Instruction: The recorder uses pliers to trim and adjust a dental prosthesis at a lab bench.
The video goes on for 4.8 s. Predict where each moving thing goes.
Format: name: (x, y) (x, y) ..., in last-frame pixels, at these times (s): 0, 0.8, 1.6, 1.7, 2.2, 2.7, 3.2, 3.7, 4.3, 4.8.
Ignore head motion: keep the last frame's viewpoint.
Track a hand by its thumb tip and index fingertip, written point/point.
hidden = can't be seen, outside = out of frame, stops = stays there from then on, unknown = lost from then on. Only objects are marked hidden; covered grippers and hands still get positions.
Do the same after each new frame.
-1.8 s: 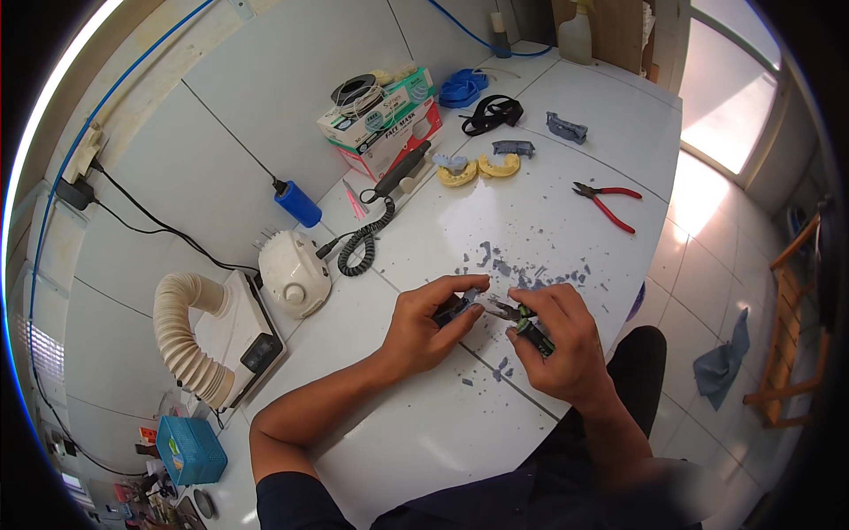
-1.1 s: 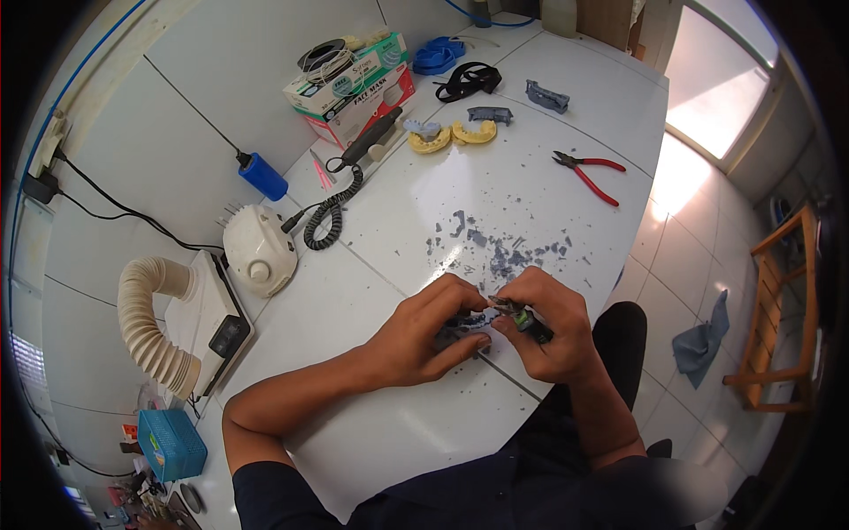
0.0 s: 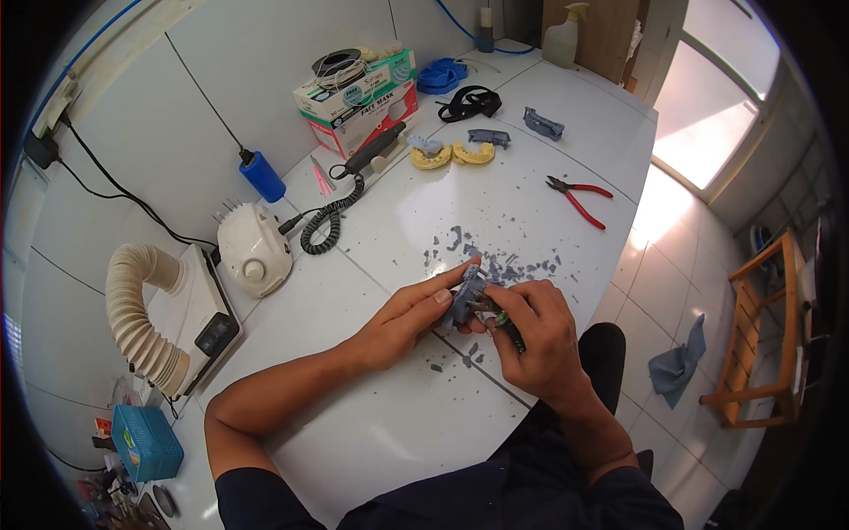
grey-blue printed dental model: (466, 295) (457, 304) (460, 306) (459, 307) (452, 306) (451, 309) (449, 309) (448, 309) (450, 307) (458, 311)
green and black handled pliers: (501, 319) (489, 322) (488, 321) (487, 323) (494, 335) (492, 337) (492, 337) (492, 333) (489, 336) (511, 311)
left hand: (456, 302)/(472, 262) (464, 327)/(470, 280) (467, 328)/(474, 277) (467, 332)/(471, 285) (462, 323)/(460, 289) (461, 323)/(463, 295) (461, 322)/(462, 296) (463, 321)/(459, 299) (465, 320)/(458, 294) (462, 307)/(477, 284)
right hand: (500, 327)/(489, 290) (469, 337)/(483, 293) (469, 338)/(481, 291) (470, 342)/(482, 295) (472, 348)/(483, 301) (470, 349)/(481, 300) (468, 350)/(479, 300) (471, 346)/(480, 302) (472, 350)/(482, 305) (498, 330)/(503, 286)

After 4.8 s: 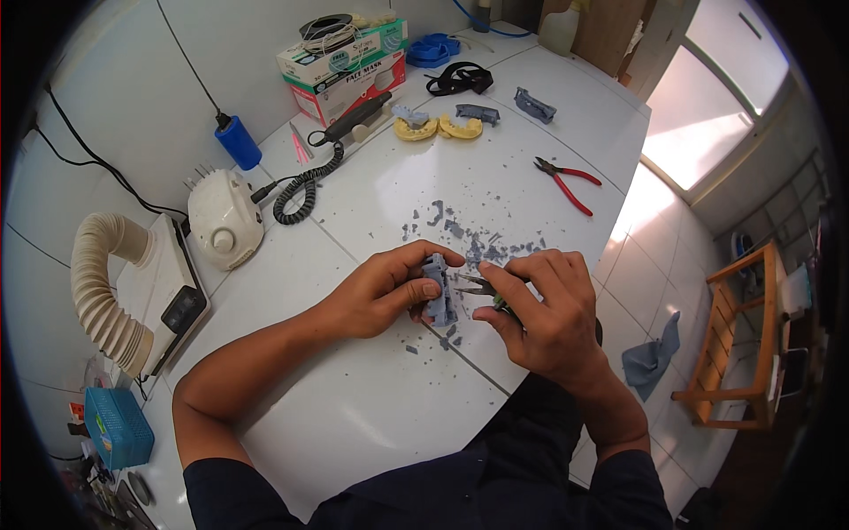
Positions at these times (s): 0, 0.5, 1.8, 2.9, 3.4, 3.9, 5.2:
green and black handled pliers: (495, 293) (488, 287) (484, 298) (486, 293) (479, 294) (477, 288) (473, 290)
left hand: (442, 286)/(459, 263) (444, 290)/(460, 272) (437, 287)/(455, 277) (434, 290)/(450, 285) (430, 275)/(446, 277) (429, 273)/(444, 275) (432, 276)/(450, 280)
right hand: (480, 312)/(488, 266) (475, 318)/(482, 280) (468, 324)/(476, 293) (486, 305)/(487, 287) (470, 315)/(481, 290) (463, 308)/(475, 275) (461, 310)/(465, 274)

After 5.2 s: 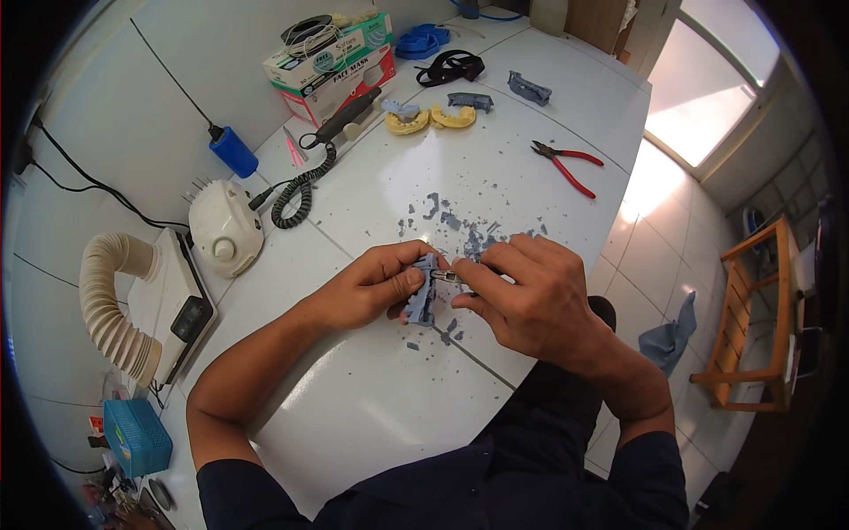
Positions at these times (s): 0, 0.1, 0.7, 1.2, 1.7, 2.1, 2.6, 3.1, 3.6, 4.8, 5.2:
grey-blue printed dental model: (422, 290) (421, 292) (408, 280) (429, 268) (444, 250) (445, 263) (449, 272) (444, 278) (445, 281) (442, 253) (456, 281)
green and black handled pliers: (471, 282) (471, 283) (519, 286) (506, 287) (487, 280) (484, 269) (486, 278) (482, 288) (481, 290) (528, 274) (514, 297)
left hand: (429, 271)/(449, 273) (428, 272)/(448, 275) (403, 264)/(429, 261) (405, 265)/(430, 238) (418, 272)/(435, 238) (426, 281)/(438, 253) (427, 275)/(439, 258) (427, 271)/(442, 261) (425, 275)/(438, 266) (404, 231)/(404, 251) (420, 251)/(414, 271)
right hand: (461, 304)/(462, 267) (461, 305)/(465, 271) (495, 313)/(500, 276) (480, 302)/(494, 263) (460, 294)/(476, 255) (464, 298)/(472, 256) (463, 302)/(470, 261) (463, 309)/(470, 264) (464, 309)/(472, 271) (481, 286)/(511, 252) (480, 299)/(493, 276)

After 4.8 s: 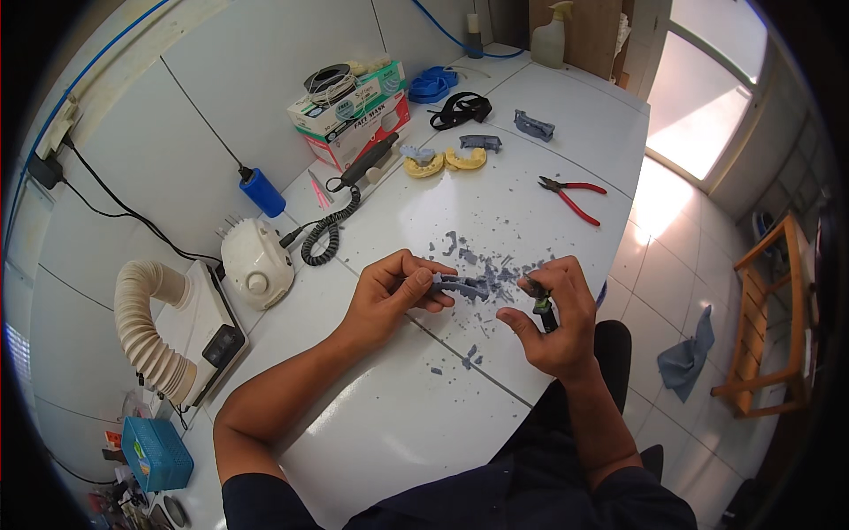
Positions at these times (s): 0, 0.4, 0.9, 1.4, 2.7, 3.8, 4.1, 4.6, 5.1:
grey-blue printed dental model: (460, 285) (474, 310) (482, 312) (483, 306) (471, 280) (472, 293) (445, 284) (444, 284) (457, 281)
green and black handled pliers: (540, 299) (527, 320) (539, 320) (541, 309) (545, 302) (556, 278) (546, 229) stops
left hand: (425, 266)/(426, 285) (441, 283)/(436, 303) (456, 277)/(470, 287) (468, 297)/(469, 291) (467, 259)/(470, 243) (463, 280)/(469, 260) (441, 269)/(454, 241) (440, 267)/(455, 247) (475, 282)/(478, 259)
right hand: (497, 313)/(523, 281) (497, 325)/(507, 303) (500, 328)/(507, 309) (503, 318)/(509, 297) (524, 293)/(531, 256) (536, 283)/(547, 254) (531, 233)/(542, 216) (577, 212)/(582, 195) (576, 209)/(588, 194)

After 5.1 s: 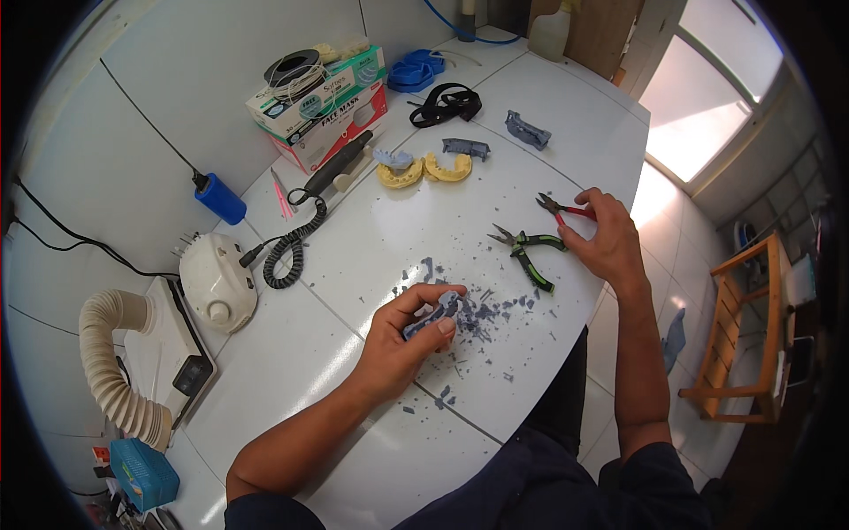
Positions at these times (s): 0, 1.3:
grey-blue printed dental model: (431, 317) (446, 328)
red handled cutting pliers: (565, 213) (522, 327)
left hand: (451, 322)/(455, 291) (459, 337)/(452, 317)
right hand: (564, 227)/(579, 211) (525, 351)/(531, 319)

